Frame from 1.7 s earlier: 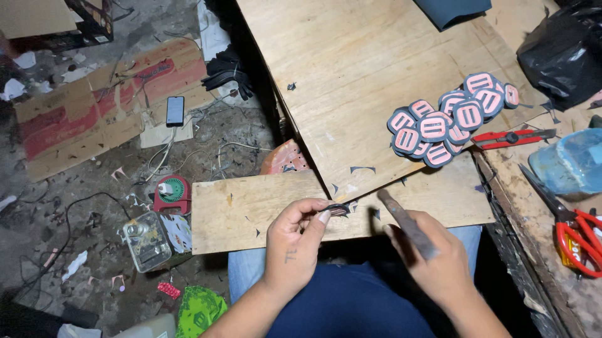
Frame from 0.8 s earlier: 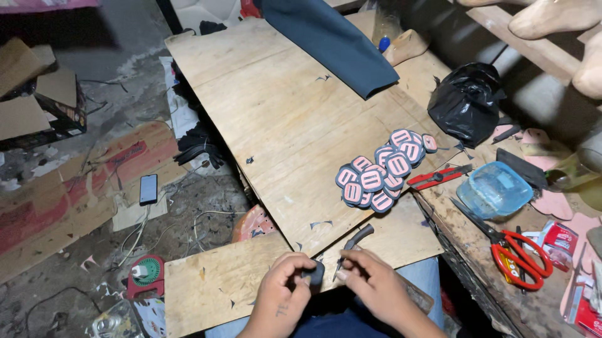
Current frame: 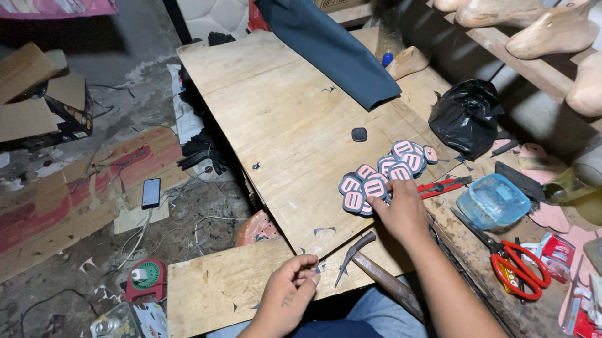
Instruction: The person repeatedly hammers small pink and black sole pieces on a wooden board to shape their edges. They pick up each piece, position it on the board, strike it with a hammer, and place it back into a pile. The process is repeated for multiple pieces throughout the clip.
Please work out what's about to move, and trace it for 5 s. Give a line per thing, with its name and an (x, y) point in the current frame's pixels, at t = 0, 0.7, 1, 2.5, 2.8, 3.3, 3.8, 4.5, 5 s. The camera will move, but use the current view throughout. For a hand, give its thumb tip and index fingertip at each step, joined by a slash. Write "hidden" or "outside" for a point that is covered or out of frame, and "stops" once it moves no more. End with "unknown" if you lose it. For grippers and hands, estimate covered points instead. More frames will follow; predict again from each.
wooden-handled hammer: (381, 276) (375, 271) (379, 270) (239, 155) (244, 160) (249, 156) (244, 154) (240, 158) (243, 151)
pink and black sole piece: (375, 187) (305, 258) (280, 224) (276, 201) stops
left hand: (315, 279)/(315, 262) (303, 262)/(306, 255) (277, 225)/(278, 218) (272, 198)/(270, 196) stops
right hand: (371, 199)/(391, 188) (361, 289)/(368, 265) (417, 308)/(412, 269) (280, 190)/(286, 174) (281, 193)/(287, 179) (284, 194)/(286, 178) stops

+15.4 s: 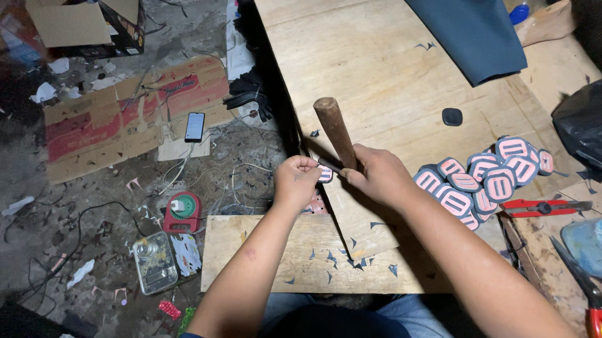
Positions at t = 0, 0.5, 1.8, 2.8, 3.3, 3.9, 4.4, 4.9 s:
wooden-handled hammer: (337, 133) (344, 133) (411, 203) (384, 283) (365, 268) (374, 276) (378, 281) (357, 274)
pink and black sole piece: (324, 174) (325, 173) (325, 172) (330, 270) (330, 271) (331, 267) (327, 270) (324, 275)
left hand: (320, 168)/(317, 165) (321, 168)/(319, 166) (321, 171)/(321, 167) (333, 280)/(329, 272) (333, 279)/(327, 271) (334, 278)/(328, 272) (334, 280)/(328, 271) (321, 286)/(326, 275)
right hand: (345, 175)/(348, 159) (346, 175)/(348, 158) (411, 199)/(399, 174) (373, 287)/(367, 265) (356, 277)/(351, 255) (364, 284)/(359, 258) (361, 280)/(360, 254) (347, 280)/(341, 258)

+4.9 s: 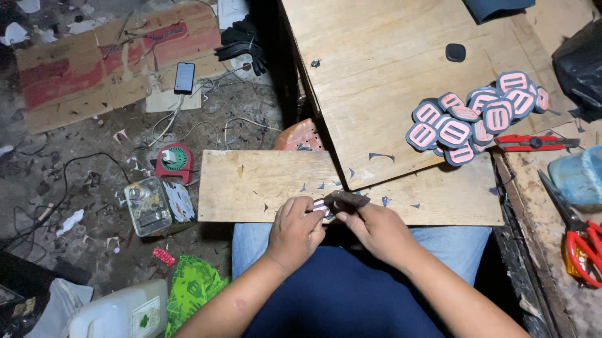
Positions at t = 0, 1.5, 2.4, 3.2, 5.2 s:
wooden-handled hammer: (354, 207) (407, 226) (434, 236) (402, 201) hidden
pink and black sole piece: (322, 208) (316, 195) (353, 215) (442, 49) (442, 49)
narrow plywood board: (348, 190) (348, 190) (348, 190) (348, 190) (319, 212)
left hand: (317, 224)/(322, 213) (307, 196)/(308, 192) (340, 216)/(344, 208) (221, 176)/(218, 167) (232, 212)/(237, 225)
right hand: (344, 216)/(337, 197) (398, 236)/(408, 220) (358, 220)/(355, 206) (396, 189)/(395, 181) (398, 226)/(391, 198)

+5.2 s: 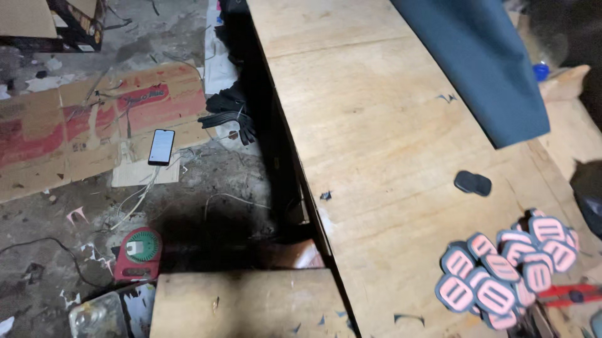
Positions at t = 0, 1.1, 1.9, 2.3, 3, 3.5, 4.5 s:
pink and black sole piece: (454, 293) (454, 293) (454, 293) (452, 288) (438, 314) (376, 334) (273, 226)
narrow plywood board: (315, 315) outside (346, 336) stops
left hand: (210, 311)/(215, 323) (170, 331)/(148, 317) (322, 287)/(328, 289) (323, 297)/(327, 290) (331, 311)/(332, 297) (356, 332)/(361, 322) (267, 225)/(274, 224)
right hand: outside/(402, 316) outside/(406, 326) outside/(436, 332) (434, 294)/(459, 267) (423, 312)/(434, 304) outside/(380, 325) outside

